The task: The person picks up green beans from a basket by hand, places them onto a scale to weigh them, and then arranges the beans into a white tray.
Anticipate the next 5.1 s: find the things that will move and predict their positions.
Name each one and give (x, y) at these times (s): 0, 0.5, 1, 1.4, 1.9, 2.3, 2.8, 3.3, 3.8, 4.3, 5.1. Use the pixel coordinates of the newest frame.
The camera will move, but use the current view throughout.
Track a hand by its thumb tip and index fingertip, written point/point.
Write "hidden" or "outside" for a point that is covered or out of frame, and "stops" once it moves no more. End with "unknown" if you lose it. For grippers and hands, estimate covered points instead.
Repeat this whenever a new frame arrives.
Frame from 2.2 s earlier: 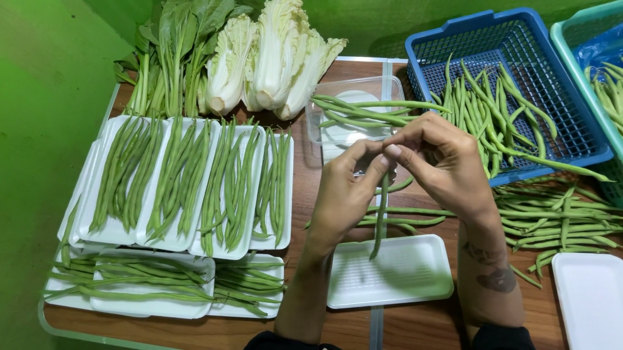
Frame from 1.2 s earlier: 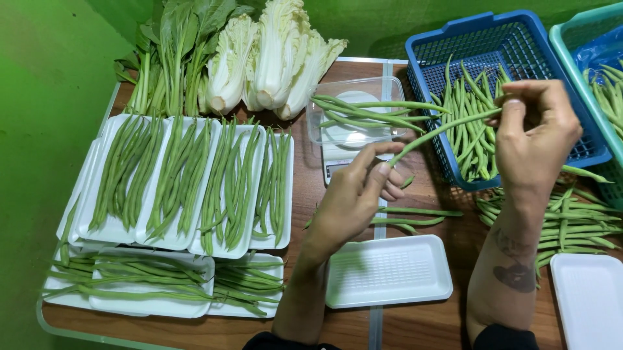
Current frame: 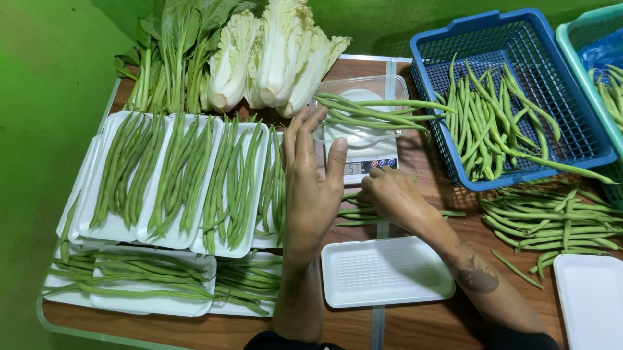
curved green bean: (358, 195) (386, 157) (392, 183) (397, 199) (413, 186) (454, 142) (433, 143) (375, 80) (359, 96) (366, 111) hidden
long green bean: (443, 213) (443, 213) (443, 213) (443, 213) (443, 213) (443, 213) (443, 213) (443, 213) (443, 213) (443, 213) (430, 205)
left hand: (343, 139)/(328, 112) (325, 128)/(315, 107) (371, 140)/(376, 118) (394, 154)/(383, 125) (410, 172)/(413, 175) (407, 186)/(401, 198) (400, 178)/(404, 166) (328, 131)/(314, 105) (335, 135)/(328, 109) (343, 137)/(337, 114) (349, 137)/(344, 112)
right hand: (366, 198)/(367, 190) (397, 171)/(392, 174) (397, 172)/(397, 164) (396, 154)/(389, 151) (432, 112)/(430, 111) (491, 88)/(486, 93) (454, 100)/(440, 97) (417, 115)/(416, 107) (402, 119)/(400, 115) (404, 127)/(402, 119) (375, 175)/(368, 169)

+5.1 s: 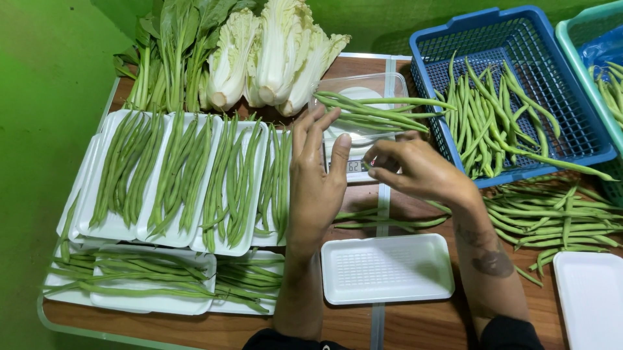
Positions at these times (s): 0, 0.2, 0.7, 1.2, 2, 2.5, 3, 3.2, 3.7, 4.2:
long green bean: (426, 201) (407, 167) (400, 200) (407, 185) (487, 143) (395, 111) (366, 111) stops
left hand: (346, 134)/(341, 109) (379, 147)/(390, 141) (400, 155)/(402, 156) (414, 173)/(412, 170) (413, 194)/(425, 184) (337, 140)/(337, 114) (330, 133)/(327, 107) (332, 135)/(328, 108) stops
right hand: (372, 172)/(366, 166) (413, 142)/(414, 131) (397, 147)/(400, 142) (444, 110)/(455, 110) (589, 75)/(610, 60) (432, 125)/(434, 111) (402, 119)/(397, 113) (389, 135)/(382, 134) (373, 214)/(371, 208) (368, 190)/(359, 174)

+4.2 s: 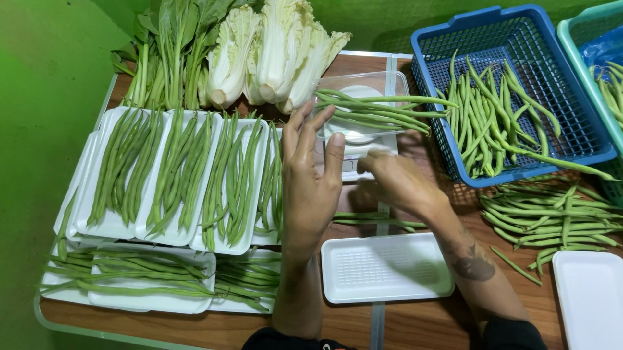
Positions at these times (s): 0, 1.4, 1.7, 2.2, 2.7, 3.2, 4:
thick pale green bean: (403, 98) (469, 54) (491, 53) (495, 105) stops
green bean: (375, 217) (375, 217) (375, 217) (375, 217) (360, 214) (403, 136) (374, 126)
left hand: (340, 135)/(335, 107) (343, 137)/(337, 111) (345, 138)/(340, 112) (347, 139)/(341, 111) (348, 139)/(343, 111) (361, 174)/(368, 166) (332, 143)/(332, 121)
right hand: (370, 189)/(361, 172) (492, 82)/(499, 64) (513, 84)/(520, 68) (463, 121)/(462, 115) (371, 214)/(364, 205) (415, 127)/(418, 113) (401, 116)/(404, 114)

